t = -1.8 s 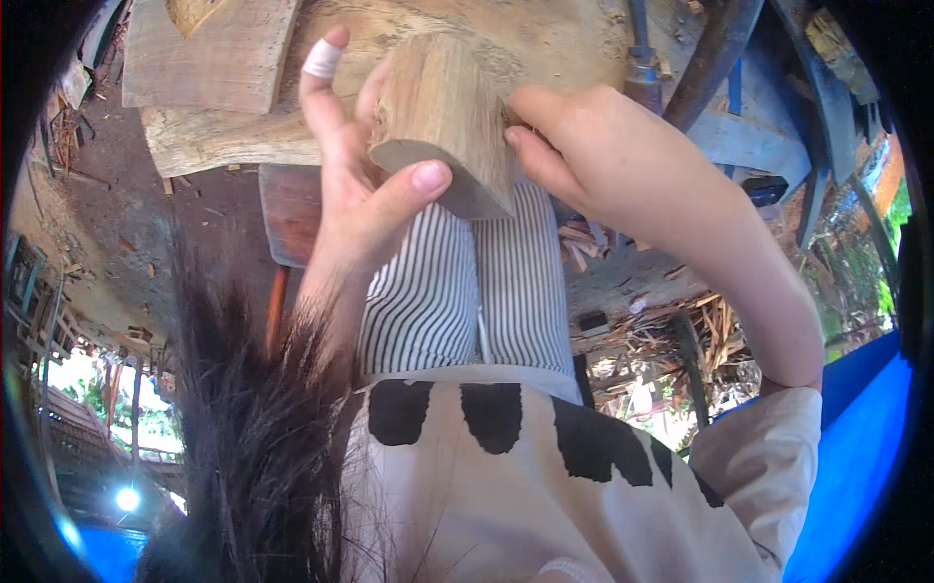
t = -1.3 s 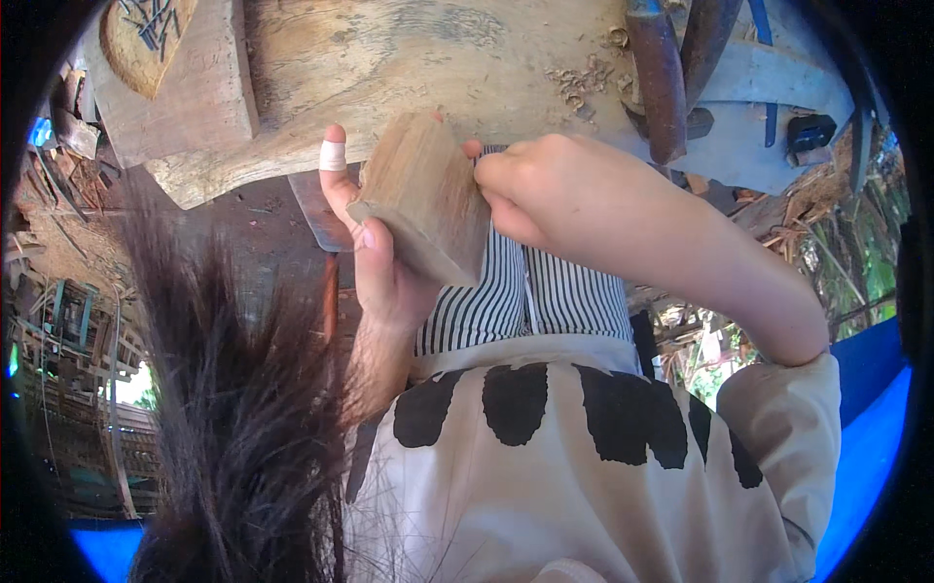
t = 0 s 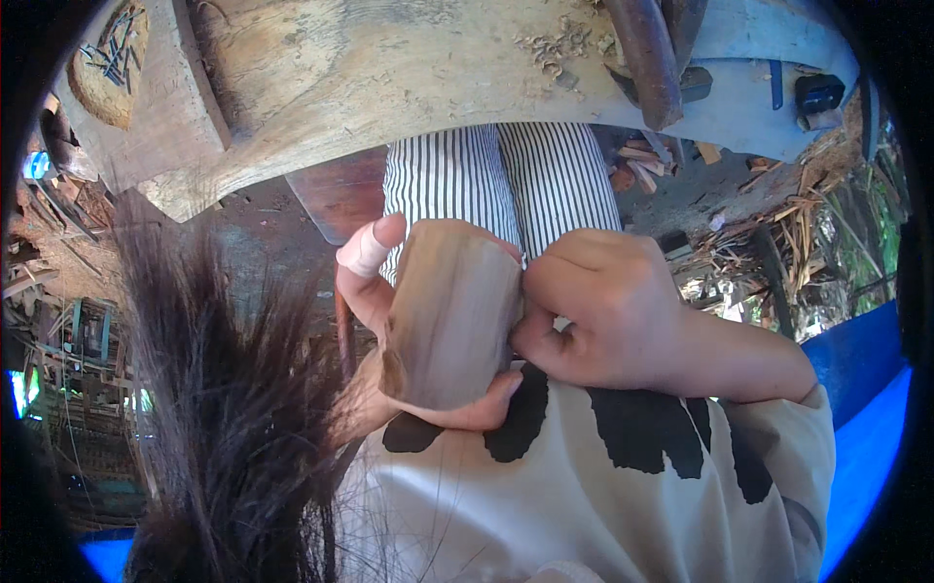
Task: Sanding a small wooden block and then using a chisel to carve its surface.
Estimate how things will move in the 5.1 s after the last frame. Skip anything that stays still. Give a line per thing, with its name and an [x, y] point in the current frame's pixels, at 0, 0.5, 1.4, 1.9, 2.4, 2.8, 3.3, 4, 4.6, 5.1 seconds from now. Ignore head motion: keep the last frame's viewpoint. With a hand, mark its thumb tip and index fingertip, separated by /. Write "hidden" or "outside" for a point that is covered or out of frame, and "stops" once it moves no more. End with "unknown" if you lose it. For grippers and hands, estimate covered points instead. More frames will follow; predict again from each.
small wooden block: [450, 313] [406, 146] outside outside [386, 23] [394, 24] [404, 21] [409, 19] stops
wooden-handled chisel: [636, 29] [636, 29] outside [667, 89] [547, 122] [547, 122] [573, 164] [543, 96] [542, 88] [525, 106]
left hand: [515, 381]/[379, 193] [464, 196]/[310, 107] [392, 39]/outside [429, 29]/outside [510, 59]/[283, 10] [531, 63]/[293, 1] [539, 73]/outside [536, 81]/outside [517, 88]/outside [484, 87]/outside
right hand: [527, 312]/[553, 302] [634, 147]/[641, 125] [636, 90]/[654, 5] [649, 160]/[664, 65] [563, 223]/[556, 121] [570, 225]/[554, 135] [589, 293]/[550, 143] [556, 175]/[542, 92] [546, 153]/[522, 91] [537, 189]/[504, 117]

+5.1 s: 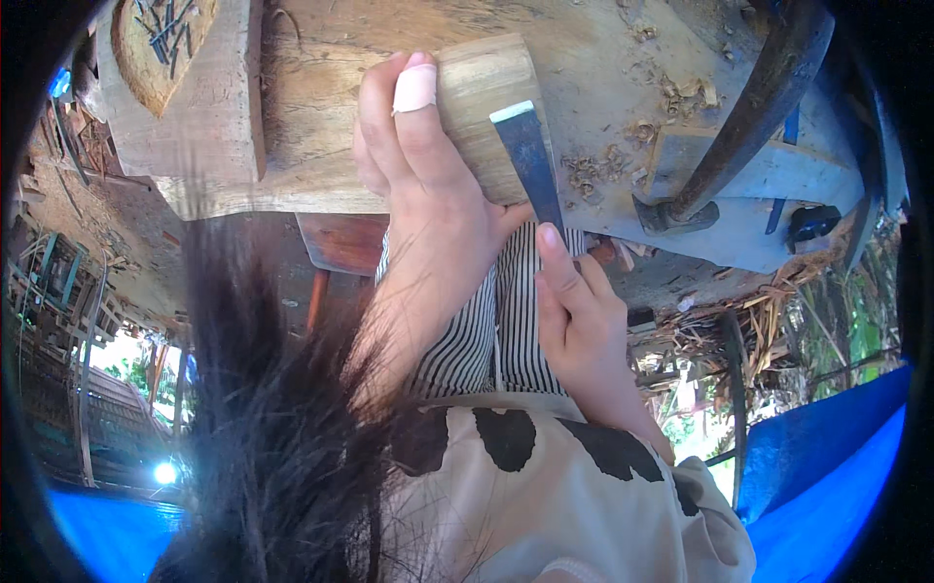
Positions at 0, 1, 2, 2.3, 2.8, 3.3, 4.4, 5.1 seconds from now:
small wooden block: [479, 114] [494, 120] [503, 121] [500, 121] [504, 122] [507, 117] stops
wooden-handled chisel: [550, 219] [567, 210] [600, 215] [605, 218] [600, 211] [601, 209] [635, 238] [647, 266]
left hand: [515, 184]/[424, 47] [543, 180]/[423, 60] [525, 192]/[422, 52] [523, 188]/[419, 55] [532, 197]/[427, 62] [535, 192]/[418, 57] [500, 165]/[431, 73] [501, 147]/[458, 79]
right hand: [537, 289]/[532, 229] [539, 282]/[540, 214] [586, 308]/[590, 229] [600, 324]/[592, 239] [588, 328]/[586, 229] [576, 313]/[582, 222] [622, 366]/[638, 219] [617, 383]/[646, 243]

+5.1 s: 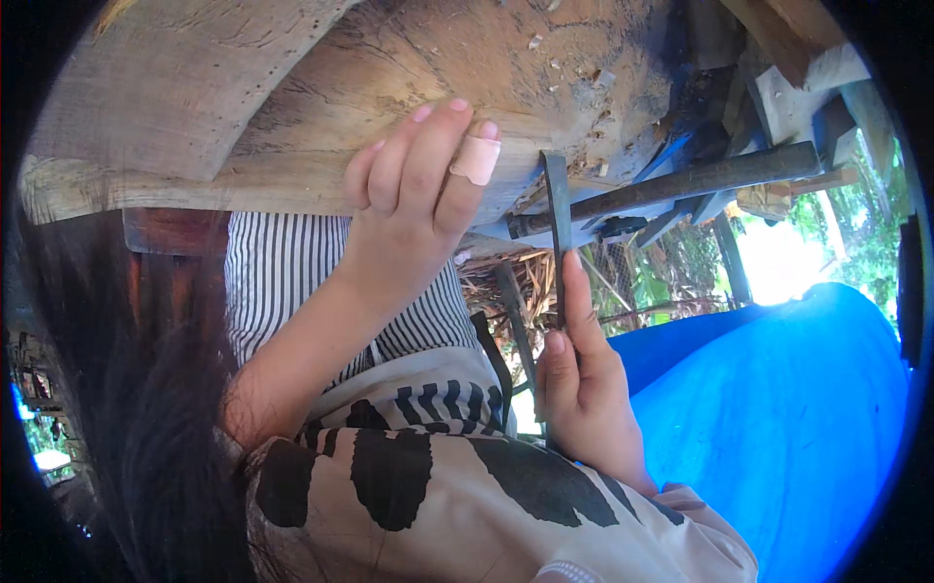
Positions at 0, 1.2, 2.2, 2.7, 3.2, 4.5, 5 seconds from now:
small wooden block: [499, 163] [503, 168] [511, 166] [501, 162] [460, 146] [439, 162] [454, 168]
wooden-handled chisel: [562, 277] [578, 287] [612, 287] [610, 306] [539, 203] [504, 303] [515, 301]
left hand: [465, 175]/[491, 132] [463, 172]/[489, 138] [475, 174]/[504, 135] [479, 212]/[514, 130] [428, 197]/[464, 79] [425, 176]/[458, 117] [470, 223]/[438, 99]
right hand: [546, 342]/[561, 263] [573, 326]/[577, 242] [609, 277]/[587, 211] [618, 307]/[601, 258] [512, 211]/[566, 178] [505, 333]/[510, 264] [513, 334]/[521, 268]

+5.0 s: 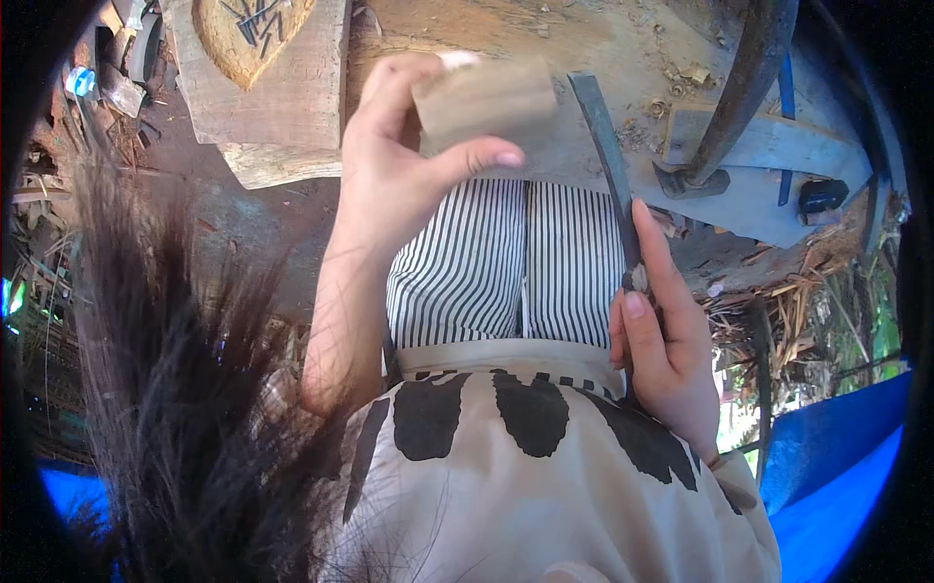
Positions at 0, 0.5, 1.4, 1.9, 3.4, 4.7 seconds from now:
small wooden block: [485, 109] [522, 62] [461, 56] [476, 50] [473, 76] outside
wooden-handled chisel: [630, 255] [647, 204] [524, 105] [575, 160] [666, 224] [639, 206]
left hand: [517, 153]/[451, 65] [566, 103]/[458, 5] [432, 108]/outside [447, 109]/outside [375, 69]/[471, 40] [529, 47]/outside
right hand: [633, 301]/[631, 213] [651, 241]/[646, 166] [530, 181]/[519, 114] [568, 217]/[564, 158] [657, 261]/[665, 196] [631, 238]/[637, 186]

